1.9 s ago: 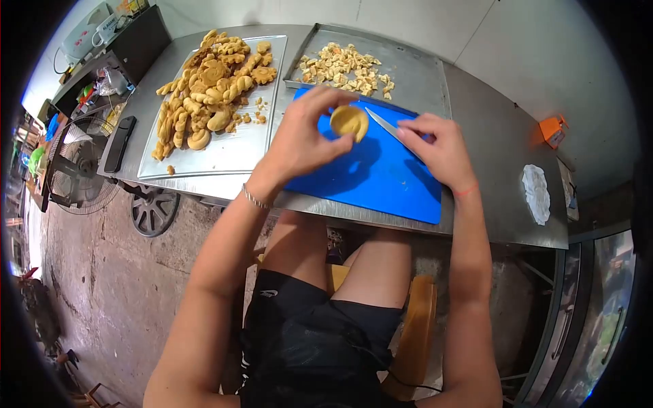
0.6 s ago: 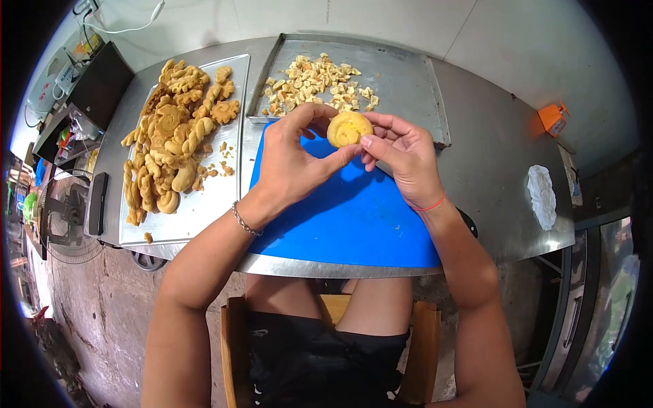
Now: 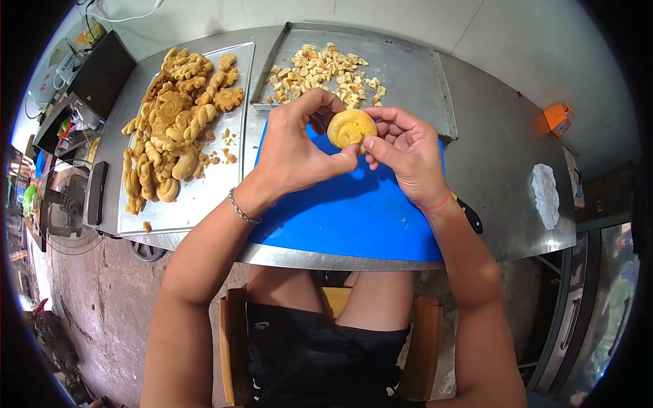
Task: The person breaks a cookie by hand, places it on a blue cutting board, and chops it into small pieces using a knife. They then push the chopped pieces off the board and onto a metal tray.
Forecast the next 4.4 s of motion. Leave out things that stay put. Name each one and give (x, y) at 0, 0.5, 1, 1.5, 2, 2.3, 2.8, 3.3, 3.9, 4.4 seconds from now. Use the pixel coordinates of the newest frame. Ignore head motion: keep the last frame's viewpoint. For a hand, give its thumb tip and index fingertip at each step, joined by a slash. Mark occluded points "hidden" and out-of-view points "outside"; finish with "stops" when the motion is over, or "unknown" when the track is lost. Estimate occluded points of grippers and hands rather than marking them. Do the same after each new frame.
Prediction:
round spiral cookie: (351, 129) (350, 128) (354, 129) (356, 136) (349, 149) (353, 141) (356, 142) (352, 140) (354, 134) (351, 133)
left hand: (353, 146)/(339, 115) (340, 147)/(342, 112) (345, 145)/(362, 108) (353, 146)/(349, 134) (343, 162)/(339, 148) (347, 151)/(347, 134) (347, 149)/(348, 132) (345, 149)/(345, 129) (349, 145)/(346, 124) (340, 130)/(341, 109)
right hand: (365, 140)/(359, 111) (367, 141)/(360, 111) (367, 139)/(360, 117) (368, 145)/(362, 125) (358, 157)/(353, 137) (362, 146)/(357, 132) (365, 147)/(362, 134) (362, 147)/(357, 129) stops

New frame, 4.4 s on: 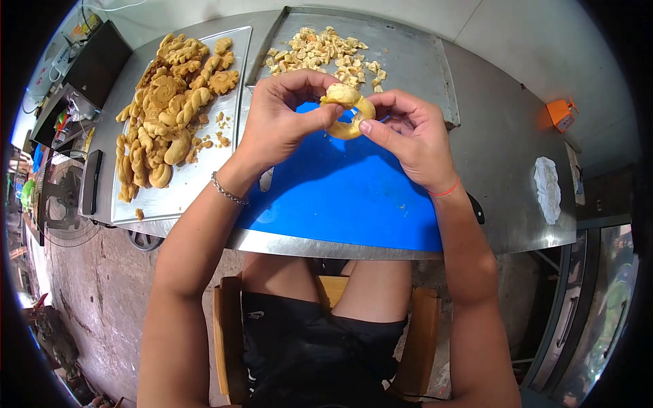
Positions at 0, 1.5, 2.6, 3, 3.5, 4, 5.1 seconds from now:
round spiral cookie: (349, 114) (360, 154) (360, 154) (361, 163) (333, 172) (337, 176) (342, 177)
knife with yellow and black handle: (476, 209) (476, 209) (476, 209) (419, 170) (424, 190) (406, 224) (359, 219)
small cookie center piece: (342, 95) (356, 113) (319, 125) hidden hidden hidden hidden
left hand: (337, 110)/(339, 88) (350, 126)/(357, 82) (321, 125)/(312, 111) (335, 154)/(377, 157) (344, 157)/(332, 141) (337, 166)/(333, 155) (337, 164)/(342, 159)
right hand: (361, 125)/(359, 108) (364, 126)/(358, 113) (409, 133)/(415, 112) (441, 194)/(445, 169) (449, 231)/(453, 199) (414, 267)/(423, 243) (370, 272)/(378, 229)

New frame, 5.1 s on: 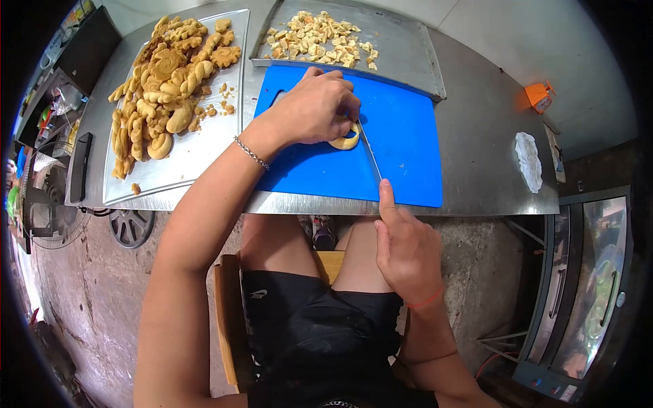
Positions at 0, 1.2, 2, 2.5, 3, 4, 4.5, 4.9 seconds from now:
left hand: (341, 126)/(346, 122) (342, 127)/(343, 121) (339, 124)/(340, 118) (337, 120)/(334, 108) (333, 122)/(336, 116) (340, 124)/(341, 113) (331, 128)/(331, 119) (334, 127)/(335, 120)
right hand: (380, 224)/(385, 182) (376, 209)/(379, 170) (382, 230)/(384, 189) (382, 231)/(384, 189) (377, 229)/(382, 185) (384, 227)/(388, 187) (379, 228)/(383, 187) (374, 237)/(381, 190)

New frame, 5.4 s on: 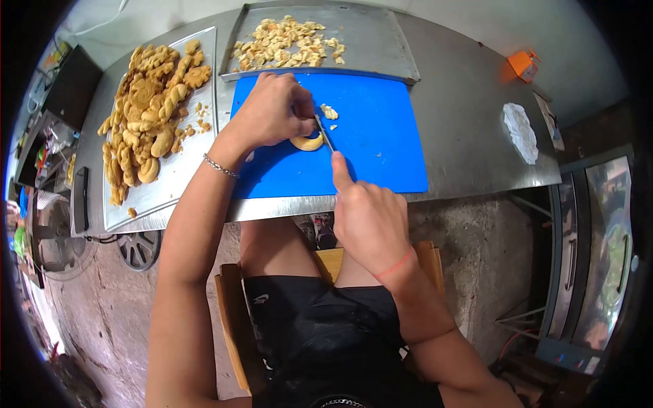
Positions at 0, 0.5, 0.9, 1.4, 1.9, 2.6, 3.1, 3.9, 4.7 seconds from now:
knife with yellow and black handle: (329, 141) (356, 165) (341, 161) (330, 144) (357, 170) (337, 166) (336, 151) (332, 154) (338, 160)
right hand: (343, 197)/(340, 160) (371, 232)/(373, 185) (357, 225)/(358, 182) (343, 201)/(342, 162) (377, 238)/(375, 195) (348, 232)/(350, 187) (353, 213)/(348, 171) (345, 214)/(343, 175) (356, 225)/(356, 182)

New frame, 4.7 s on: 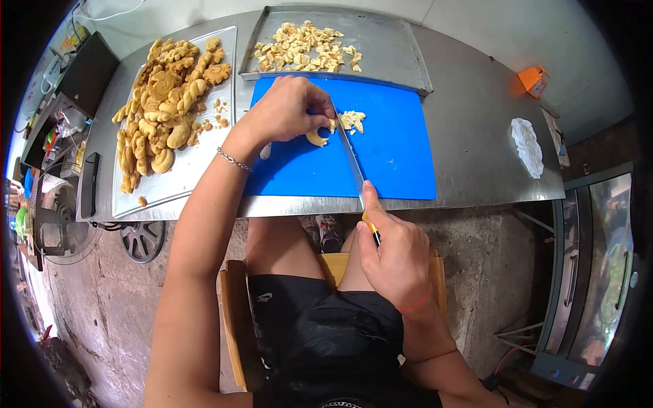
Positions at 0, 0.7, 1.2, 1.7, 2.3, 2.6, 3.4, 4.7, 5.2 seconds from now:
round spiral cookie: (318, 135) (320, 136) (315, 138) (323, 144) (321, 141) (318, 142) (318, 143) (317, 142) (322, 148)
knife with yellow and black handle: (353, 163) (349, 152) (353, 170) (349, 169) (347, 156) (366, 178) (347, 152) (343, 147) (349, 158)
left hand: (323, 122)/(327, 114) (323, 123)/(326, 115) (324, 127)/(323, 119) (320, 126)/(320, 120) (322, 127)/(322, 118) (326, 131)/(327, 119) (325, 133)/(325, 123) (322, 128)/(320, 123) (325, 138)/(325, 128)
right hand: (366, 226)/(369, 185) (366, 210)/(361, 171) (365, 235)/(366, 192) (356, 232)/(360, 187) (362, 219)/(360, 180) (382, 243)/(382, 203) (360, 210)/(357, 171) (355, 202)/(353, 163) (361, 216)/(360, 175)

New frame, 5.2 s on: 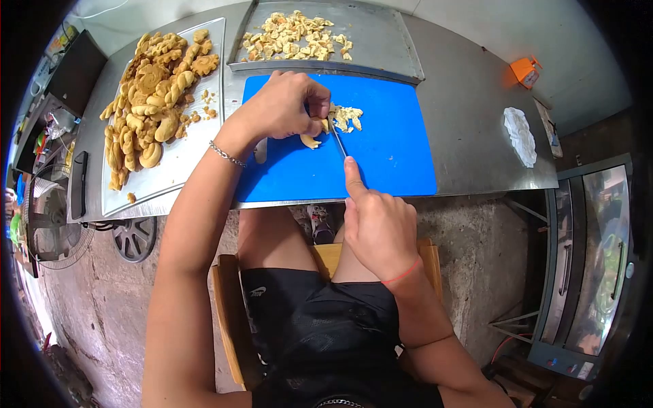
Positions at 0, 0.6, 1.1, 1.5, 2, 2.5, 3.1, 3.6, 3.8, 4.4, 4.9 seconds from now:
knife with yellow and black handle: (341, 146) (351, 170) (337, 142) (348, 163) (346, 165) (332, 142) (354, 165) (333, 145) (331, 135) (339, 142) (340, 155)
left hand: (315, 126)/(315, 116) (314, 121)/(315, 114) (314, 127)/(317, 117) (311, 113)/(309, 104) (315, 119)/(315, 114) stops
right hand: (354, 205)/(353, 163) (365, 240)/(368, 193) (346, 201)/(347, 158) (367, 234)/(366, 191) (354, 233)/(359, 186) (342, 205)/(341, 163) (371, 237)/(372, 190) (343, 204)/(341, 166) (343, 192)/(340, 153) (342, 193)/(349, 154) (346, 215)/(353, 170)

